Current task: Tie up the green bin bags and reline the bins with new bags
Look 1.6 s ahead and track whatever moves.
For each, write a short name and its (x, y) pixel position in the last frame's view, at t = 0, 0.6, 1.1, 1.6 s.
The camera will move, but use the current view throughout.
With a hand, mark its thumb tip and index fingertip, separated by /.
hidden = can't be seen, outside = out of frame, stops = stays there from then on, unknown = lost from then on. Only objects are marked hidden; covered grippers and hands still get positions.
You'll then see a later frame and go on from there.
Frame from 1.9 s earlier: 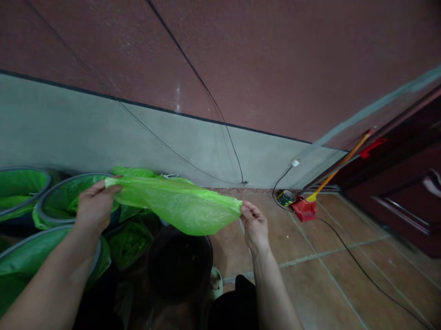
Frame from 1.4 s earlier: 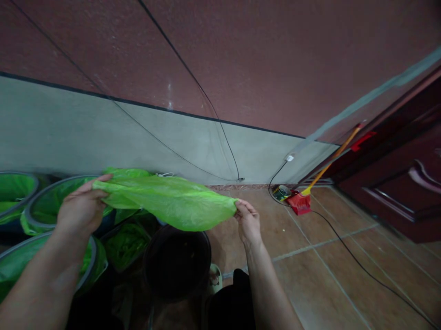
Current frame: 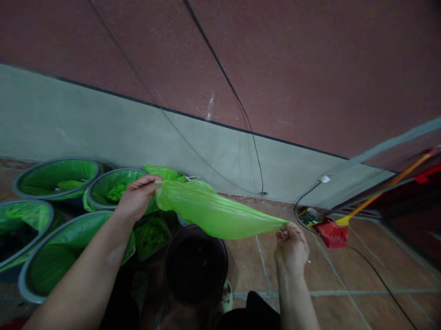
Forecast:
green bin bag: (210, 210) (223, 223) (229, 229) (235, 229)
left hand: (163, 185)/(162, 182) (211, 212)/(213, 207) (215, 222)/(219, 224) (197, 216)/(202, 217)
right hand: (286, 224)/(290, 226) (225, 222)/(223, 210) (262, 221)/(257, 217) (313, 230)/(312, 230)

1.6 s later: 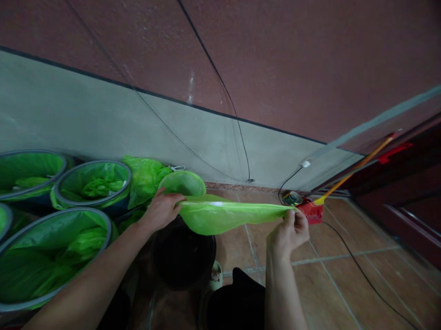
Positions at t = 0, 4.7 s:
green bin bag: (219, 215) (193, 243)
left hand: (181, 206)/(186, 206) (184, 245)/(184, 246)
right hand: (290, 210)/(290, 210) (206, 240)/(209, 235)

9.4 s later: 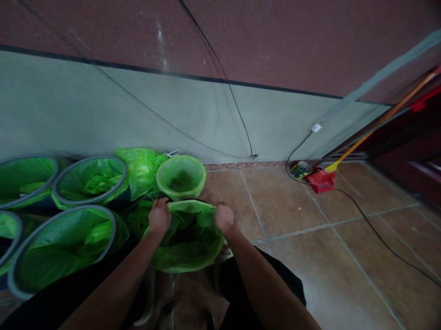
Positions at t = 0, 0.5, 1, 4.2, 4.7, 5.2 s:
left hand: (165, 203)/(167, 199) (173, 206)/(176, 205) (166, 208)/(170, 206) (174, 264)/(170, 257) (165, 260)/(163, 262) (168, 248)/(159, 237)

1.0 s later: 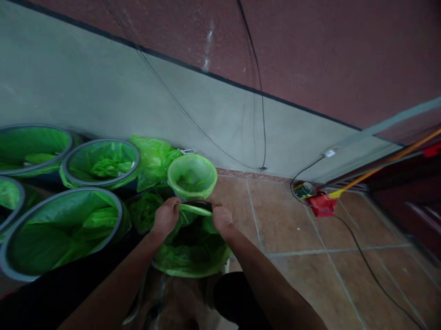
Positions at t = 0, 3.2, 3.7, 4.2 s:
left hand: (177, 206)/(181, 204) (174, 266)/(171, 257) (166, 260)/(164, 261) (172, 247)/(164, 234)
right hand: (214, 217)/(213, 212) (219, 259)/(220, 258) unknown

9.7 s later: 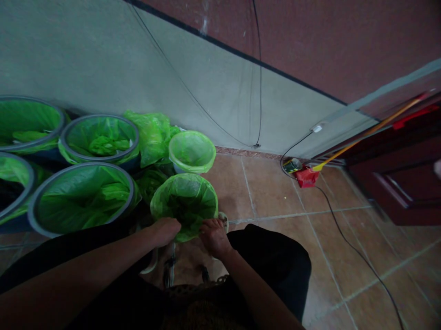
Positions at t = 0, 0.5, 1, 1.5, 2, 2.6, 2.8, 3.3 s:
green bin bag: (185, 205) (185, 206) (187, 204) (185, 206) (204, 214) (201, 218) stops
dark round bin: (185, 212) (185, 213) (186, 211) (185, 212) (203, 220) (201, 224) stops
left hand: (173, 235)/(173, 240) (171, 230)/(171, 236) (171, 224)/(177, 223) (174, 234)/(175, 239) (179, 220)/(188, 219) (183, 242)/(182, 248) stops
right hand: (201, 234)/(199, 232) (205, 225)/(204, 229) (200, 230)/(197, 232) (197, 233)/(195, 234) (185, 245)/(184, 234) (219, 246)/(217, 247) (223, 241)/(221, 243) (210, 251)/(207, 252)

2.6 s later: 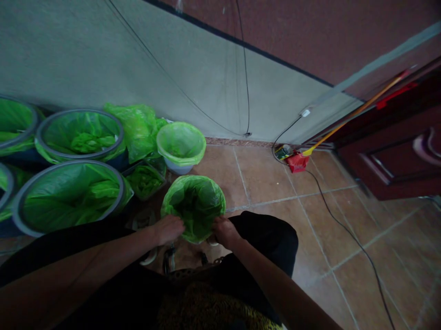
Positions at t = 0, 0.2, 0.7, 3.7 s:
green bin bag: (194, 208) (193, 207) (193, 207) (183, 197)
dark round bin: (194, 214) (193, 213) (193, 213) (183, 202)
left hand: (178, 232)/(177, 237) (176, 230)/(176, 235) (177, 230)/(178, 235) (172, 226)/(175, 226)
right hand: (212, 233)/(212, 234) (216, 227)/(215, 230) (204, 237)/(201, 238) (207, 212)/(204, 212)

